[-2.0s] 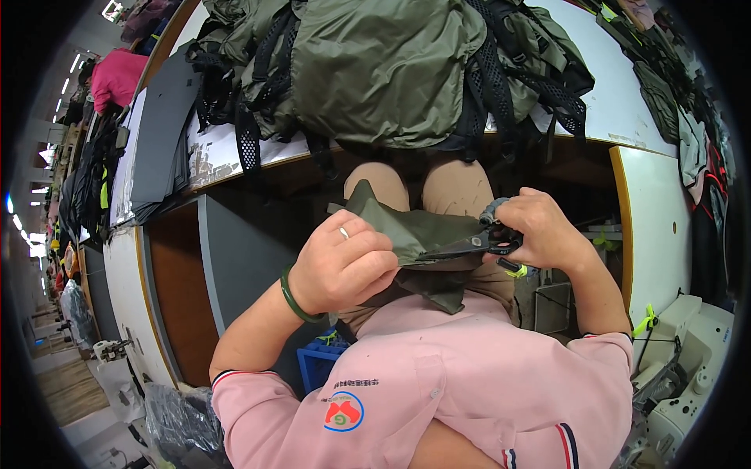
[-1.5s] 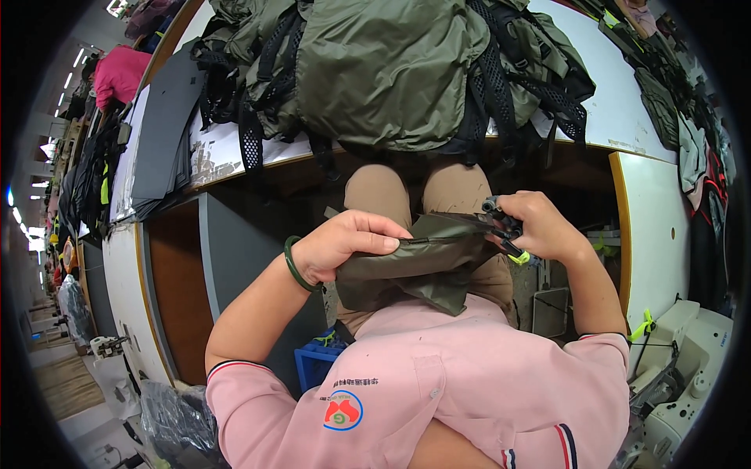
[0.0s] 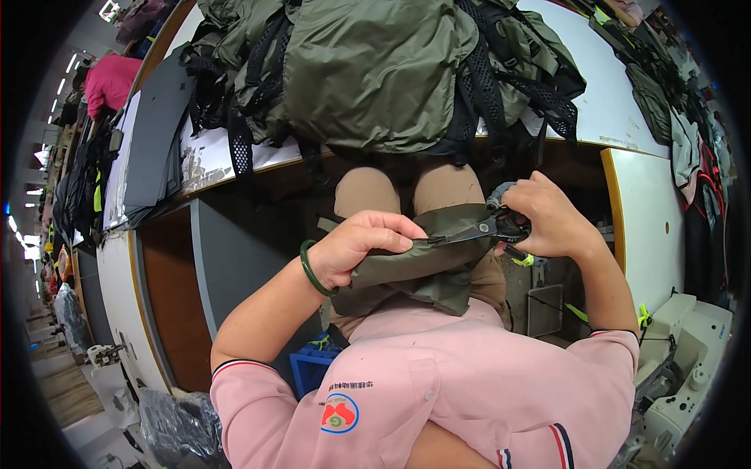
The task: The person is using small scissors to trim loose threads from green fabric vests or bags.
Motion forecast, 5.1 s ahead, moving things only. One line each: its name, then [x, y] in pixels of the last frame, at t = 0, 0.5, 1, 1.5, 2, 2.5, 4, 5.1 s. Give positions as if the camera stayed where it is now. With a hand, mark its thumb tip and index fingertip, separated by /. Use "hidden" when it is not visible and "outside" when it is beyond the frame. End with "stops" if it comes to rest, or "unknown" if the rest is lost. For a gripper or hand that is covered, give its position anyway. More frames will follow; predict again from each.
black-handled scissors with neon tag: [487, 229] [484, 230] [485, 229] [482, 228] [462, 215] [468, 209] [477, 221] [487, 203]
left hand: [404, 244]/[422, 241] [405, 247]/[422, 242] [405, 247]/[423, 243] [406, 246]/[424, 241] [413, 247]/[423, 238] [399, 251]/[382, 234] [399, 252]/[394, 240] [382, 238]/[417, 221]
right hand: [502, 250]/[519, 221] [498, 252]/[514, 221] [499, 249]/[517, 218] [497, 243]/[513, 217] [449, 250]/[453, 226] [451, 243]/[459, 225] [469, 249]/[483, 224] [507, 200]/[523, 196]

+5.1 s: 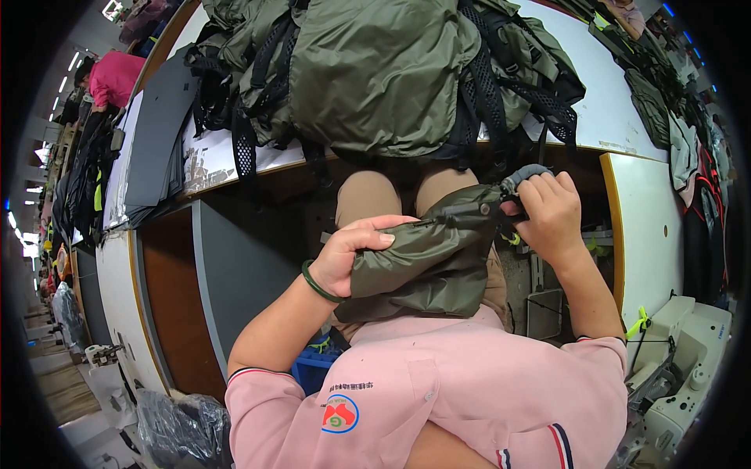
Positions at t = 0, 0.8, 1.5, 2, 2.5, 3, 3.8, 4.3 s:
black-handled scissors with neon tag: [489, 208] [447, 61] [439, 43] [511, 121] [498, 154] [527, 197] [502, 189] [507, 187]
olive green bag panel with mesh straps: [375, 79] [375, 79] [377, 47] [397, 168] [404, 211] [433, 215] [390, 241] [391, 237]
left hand: [387, 241]/[421, 224] [296, 356]/[297, 350] [318, 92]/[298, 87] [337, 291]/[341, 272] [375, 232]/[363, 210] [444, 203]/[442, 198] [421, 217]/[431, 199] [425, 217]/[436, 199]
right hand: [510, 205]/[525, 201] [431, 69]/[458, 68] [446, 65]/[454, 60] [484, 125]/[498, 115] [477, 159]/[488, 156] [505, 213]/[515, 201] [503, 206]/[533, 175] [530, 185]/[547, 168]

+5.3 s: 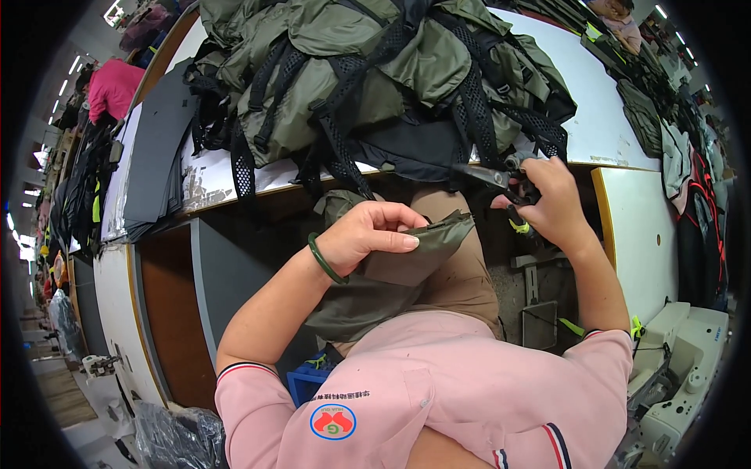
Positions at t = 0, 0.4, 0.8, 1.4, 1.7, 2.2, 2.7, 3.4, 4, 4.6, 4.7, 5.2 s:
black-handled scissors with neon tag: [502, 182] [477, 228] [497, 243] [497, 239] [505, 223] [482, 225] [477, 232] [482, 230] [477, 230] [477, 227] [477, 227] [470, 247]
olive green bag panel with mesh straps: [379, 267] [376, 249] [379, 252] [379, 252] [380, 252] [379, 271] [373, 278] stops
left hand: [416, 245]/[427, 228] [415, 260]/[417, 258] [407, 275]/[416, 271] [412, 276]/[416, 271] [412, 271]/[417, 268] [402, 268]/[390, 239] [413, 271]/[405, 259] [424, 276]/[414, 267] [425, 278]/[415, 267] [427, 278]/[416, 268] [426, 279]/[416, 268] [425, 272]/[408, 258]
right hand: [499, 207]/[526, 187] [464, 254]/[472, 230] [520, 239]/[529, 220] [518, 233]/[531, 219] [513, 236]/[532, 213] [472, 262]/[481, 249] [484, 249]/[501, 223] [501, 236]/[513, 212] [500, 223]/[509, 203] [501, 213]/[508, 198] [500, 213]/[509, 199] [465, 274]/[474, 252]

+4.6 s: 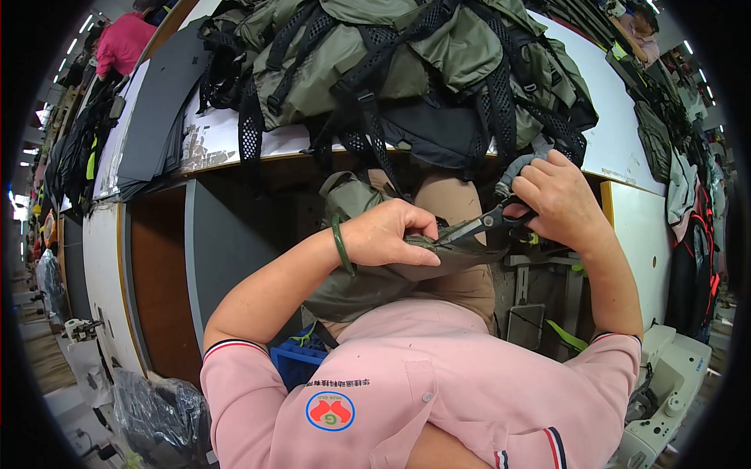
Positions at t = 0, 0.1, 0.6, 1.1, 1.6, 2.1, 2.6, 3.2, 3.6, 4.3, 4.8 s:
black-handled scissors with neon tag: [492, 220] [492, 220] [483, 240] [484, 256] [488, 246] [478, 258] [478, 270] [496, 268] [514, 242] [481, 243] [467, 244]
olive green bag panel with mesh straps: [381, 263] [381, 264] [383, 259] [385, 242] [385, 243] [387, 244] [387, 249] [400, 257] [410, 254] [399, 253] [402, 252]
left hand: [436, 265]/[425, 254] [435, 267]/[425, 254] [434, 260]/[419, 243] [401, 260]/[393, 261] [407, 263]/[399, 262] [411, 264]/[401, 261] [362, 247]/[362, 238] [389, 271]/[388, 264] [390, 276]/[396, 280] [412, 276]/[412, 269] [417, 278]/[422, 270]
right hand: [517, 210]/[528, 196] [516, 210]/[529, 197] [474, 266]/[486, 245] [481, 284]/[497, 251] [509, 259]/[521, 230] [481, 276]/[498, 252] [483, 272]/[499, 258] [505, 275]/[512, 263] [492, 280]/[508, 248] [449, 281]/[461, 259] [443, 273]/[454, 255]

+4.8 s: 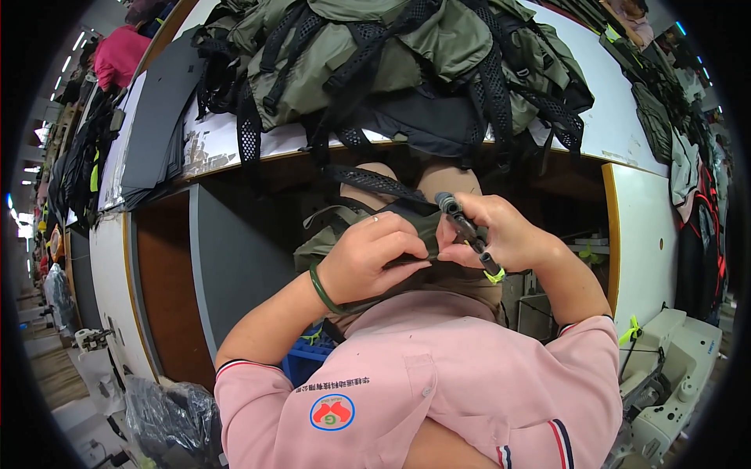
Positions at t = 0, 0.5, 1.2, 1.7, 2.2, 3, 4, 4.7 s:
black-handled scissors with neon tag: [466, 229] [500, 232] [494, 236] [498, 232] [490, 235] [471, 249] [498, 239] [496, 245]
olive green bag panel with mesh straps: [401, 240] [412, 235] [413, 237] [414, 237] [414, 237] [404, 238] [420, 250] [418, 253]
left hand: [419, 265]/[422, 257] [411, 258]/[419, 251] [415, 261]/[422, 258] [414, 261]/[422, 254] [416, 261]/[422, 254] [425, 256]/[429, 248] [420, 249]/[432, 240] [423, 257]/[436, 249]
right hand: [444, 259]/[454, 240] [510, 242]/[528, 215] [511, 231]/[524, 216] [513, 229]/[528, 215] [507, 234]/[519, 218] [453, 256]/[454, 235] [508, 273]/[534, 237] [506, 276]/[534, 245]

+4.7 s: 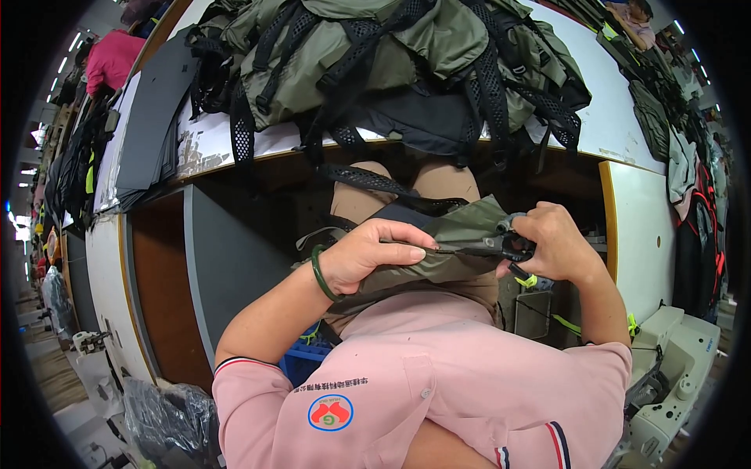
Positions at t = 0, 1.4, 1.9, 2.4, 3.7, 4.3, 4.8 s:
black-handled scissors with neon tag: [493, 244] [487, 235] [476, 243] [504, 237] [495, 247] [494, 245] [507, 236]
olive green bag panel with mesh straps: [413, 252] [404, 242] [403, 243] [420, 243] [427, 243] [426, 243] [421, 241]
left hand: [419, 256]/[431, 248] [397, 251]/[378, 263] [400, 257]/[388, 266] [407, 264]/[422, 260] [394, 258]/[414, 255] [392, 258]/[412, 254] [386, 252]/[400, 246]
right hand: [503, 276]/[531, 244] [480, 264]/[499, 235] [493, 258]/[510, 225] [497, 268]/[518, 235] [501, 264]/[525, 243] [499, 271]/[521, 242] [499, 270]/[517, 242]

